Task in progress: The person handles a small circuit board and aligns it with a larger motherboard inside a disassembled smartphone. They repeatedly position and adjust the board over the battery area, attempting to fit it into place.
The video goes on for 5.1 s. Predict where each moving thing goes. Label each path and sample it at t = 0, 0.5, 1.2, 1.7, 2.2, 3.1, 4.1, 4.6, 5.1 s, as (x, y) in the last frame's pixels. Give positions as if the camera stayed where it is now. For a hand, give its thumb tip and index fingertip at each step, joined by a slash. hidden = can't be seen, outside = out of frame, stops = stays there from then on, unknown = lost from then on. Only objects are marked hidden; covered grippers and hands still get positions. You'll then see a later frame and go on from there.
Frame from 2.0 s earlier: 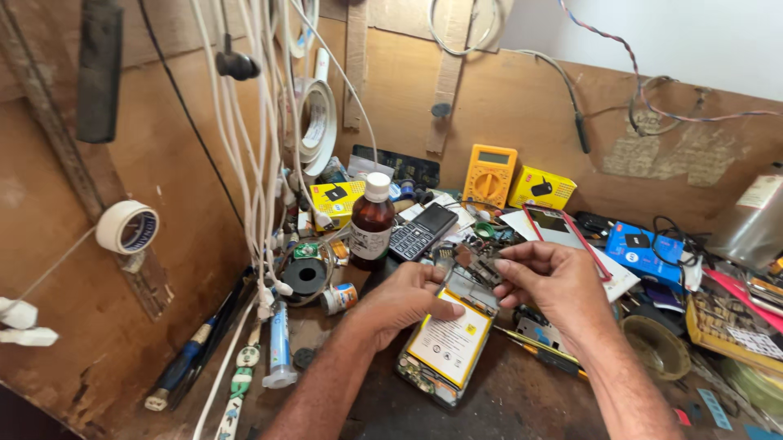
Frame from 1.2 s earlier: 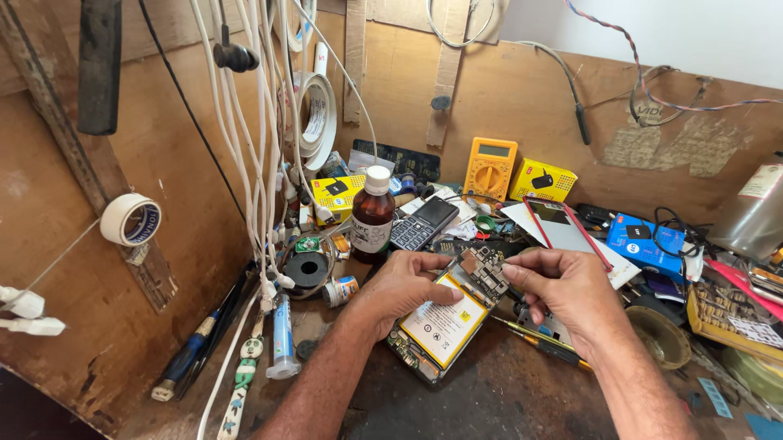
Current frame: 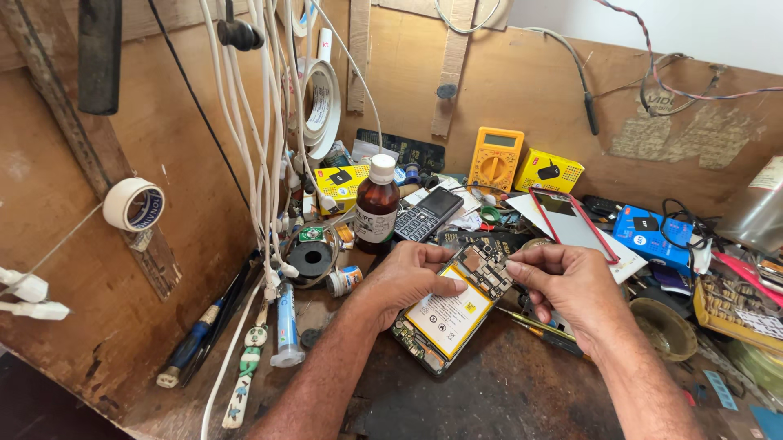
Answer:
small phone circuit board: (486, 270) (485, 271) (483, 273) (481, 275) (479, 276) (473, 267) (464, 270) (465, 271) (463, 260)
left hand: (462, 291)/(465, 263) (463, 293)/(464, 263) (461, 293)/(463, 263) (461, 291)/(467, 269) (458, 291)/(464, 270) (455, 260)/(458, 257) (446, 251)/(449, 260) (448, 254)/(452, 263) (451, 276)/(452, 242)
right hand: (511, 269)/(509, 268) (510, 271)/(507, 267) (506, 272)/(503, 271) (502, 270)/(504, 273) (499, 273)/(501, 276) (492, 268)/(499, 270) (488, 273)/(482, 269) (487, 275)/(487, 270) (512, 253)/(507, 247)

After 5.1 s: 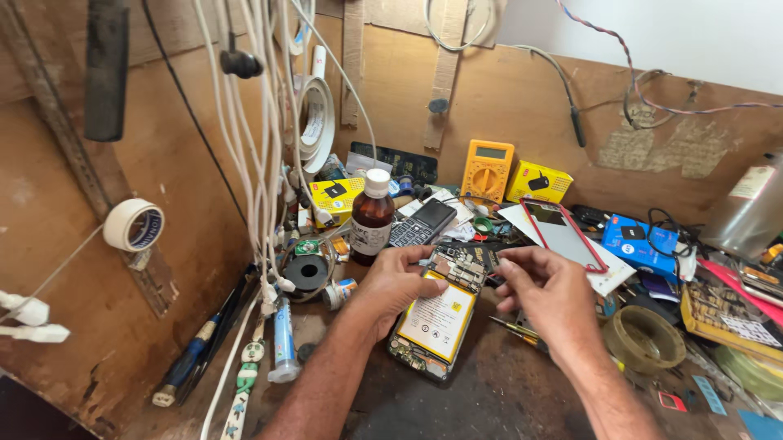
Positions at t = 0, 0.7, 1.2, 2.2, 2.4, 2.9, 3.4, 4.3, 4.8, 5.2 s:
small phone circuit board: (456, 271) (456, 270) (458, 274) (461, 276) (461, 275) (463, 277) (461, 278) (468, 282) (468, 282) (477, 285)
left hand: (445, 288)/(445, 253) (448, 288)/(449, 255) (449, 290)/(454, 258) (449, 291)/(456, 260) (449, 293)/(454, 261) (449, 292)/(453, 262) (450, 294)/(454, 262) (452, 298)/(454, 266) (455, 298)/(454, 266) (469, 291)/(460, 264)
right hand: (504, 264)/(500, 258) (474, 273)/(486, 269) (478, 275)/(490, 269) (504, 270)/(505, 264) (506, 265)/(506, 266) (496, 271)/(497, 270) (489, 274)/(498, 275) (486, 273)/(494, 275) (489, 275)/(498, 276) (539, 276)/(540, 274)

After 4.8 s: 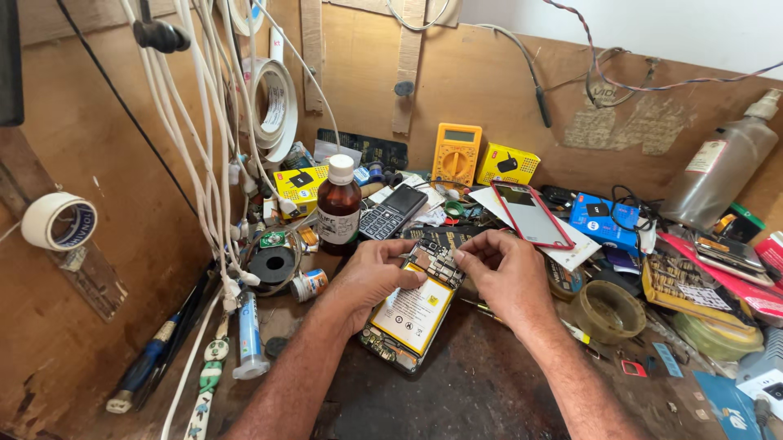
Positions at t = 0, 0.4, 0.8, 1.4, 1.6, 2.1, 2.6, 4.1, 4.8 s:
opened smartphone with yellow-edged battery: (414, 308) (412, 314) (546, 334) (646, 403) (656, 414) (648, 404) (634, 391) (412, 322) (409, 327)
small phone circuit board: (437, 264) (446, 267) (603, 287) (709, 372) (721, 385) (709, 368) (694, 354) (437, 274) (437, 279)
left hand: (424, 281)/(423, 249) (437, 273)/(429, 247) (592, 279)/(583, 273) (693, 357)/(666, 333) (712, 370)/(689, 351) (698, 353)/(676, 335) (682, 340)/(656, 320) (427, 274)/(430, 269) (418, 261)/(420, 278)
right hand: (457, 256)/(466, 256) (505, 254)/(506, 252) (655, 285)/(666, 287) (767, 389)/outside (772, 410)/outside outside outside (457, 278)/(464, 267) (464, 282)/(468, 274)

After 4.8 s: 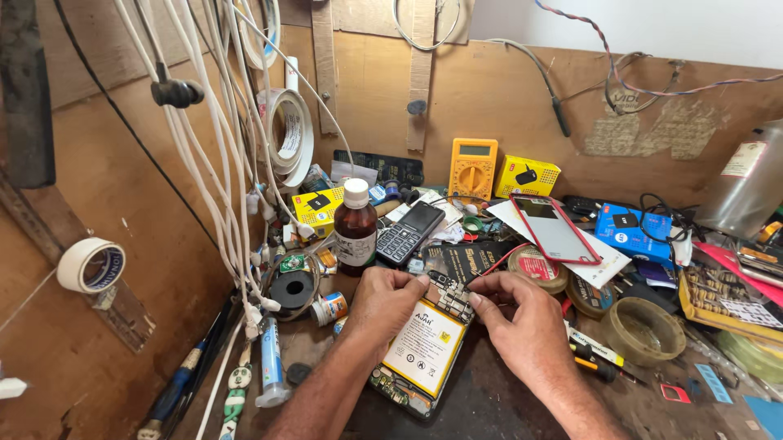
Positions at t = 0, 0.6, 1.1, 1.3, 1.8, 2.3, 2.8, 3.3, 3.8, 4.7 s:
left hand: (429, 279)/(432, 296) (424, 279)/(438, 291) (428, 286)/(442, 288) (427, 285)/(441, 286) (430, 287)/(444, 288) (429, 288)/(444, 287) (430, 287)/(444, 288) (427, 287)/(442, 286) (430, 301)/(443, 291) (430, 301)/(438, 284)
right hand: (476, 300)/(480, 292) (487, 291)/(482, 288) (485, 294)/(483, 287) (485, 286)/(485, 286) (457, 268)/(456, 265) (457, 267)/(460, 272) (450, 273)/(455, 274) (464, 264)/(464, 269) (469, 286)/(437, 272) (479, 283)/(445, 276)

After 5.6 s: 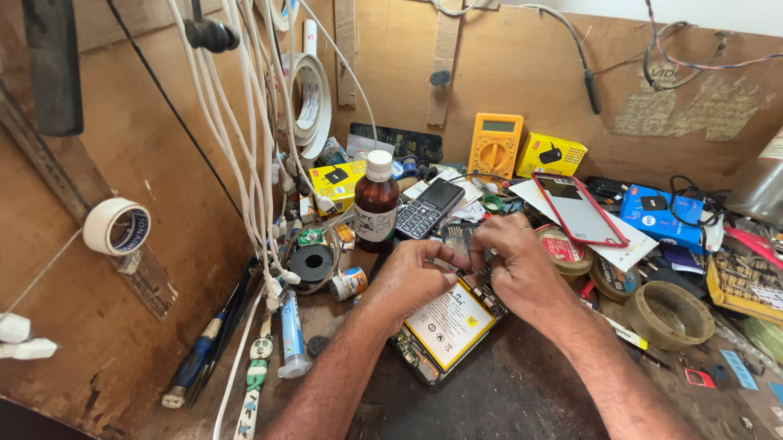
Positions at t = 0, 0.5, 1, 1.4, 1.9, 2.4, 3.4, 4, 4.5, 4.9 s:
opened smartphone with yellow-edged battery: (449, 321) (453, 312) (442, 308) (442, 302) (444, 302) (443, 303) (456, 303) stops
small phone circuit board: (481, 282) (489, 270) (473, 264) (468, 255) (468, 255) (465, 258) (477, 254) (474, 249) (480, 249) (484, 254)
left hand: (453, 283)/(463, 268) (458, 255)/(462, 252) (449, 241)/(447, 253) (437, 236)/(440, 248) (436, 245)/(441, 246) (436, 248)/(439, 245) (448, 257)/(456, 249) (453, 249)/(450, 246) (457, 249)/(456, 248) (451, 251)/(458, 250)
right hand: (506, 268)/(482, 259) (527, 247)/(509, 240) (515, 243)/(501, 241) (508, 251)/(500, 247) (506, 255)/(499, 251) (507, 259)/(499, 250) (510, 248)/(505, 241) (497, 251)/(497, 241) (491, 254)/(501, 244) (502, 255)/(503, 243)

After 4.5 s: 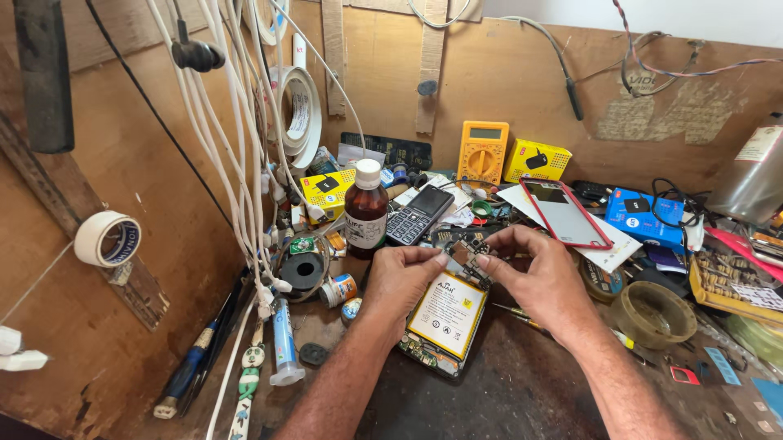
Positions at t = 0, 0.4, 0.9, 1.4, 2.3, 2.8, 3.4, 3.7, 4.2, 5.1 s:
small phone circuit board: (469, 257) (473, 262) (475, 267) (473, 268) (473, 270) (472, 270) (473, 274) (471, 278) stops
right hand: (480, 261)/(489, 251) (490, 262)/(491, 251) (493, 261)/(495, 255) (490, 262)/(491, 256) (484, 263)/(497, 259) (485, 264)/(499, 259) (481, 267)/(501, 264) (479, 268)/(498, 261) (476, 266)/(493, 254) (475, 267)/(487, 265)

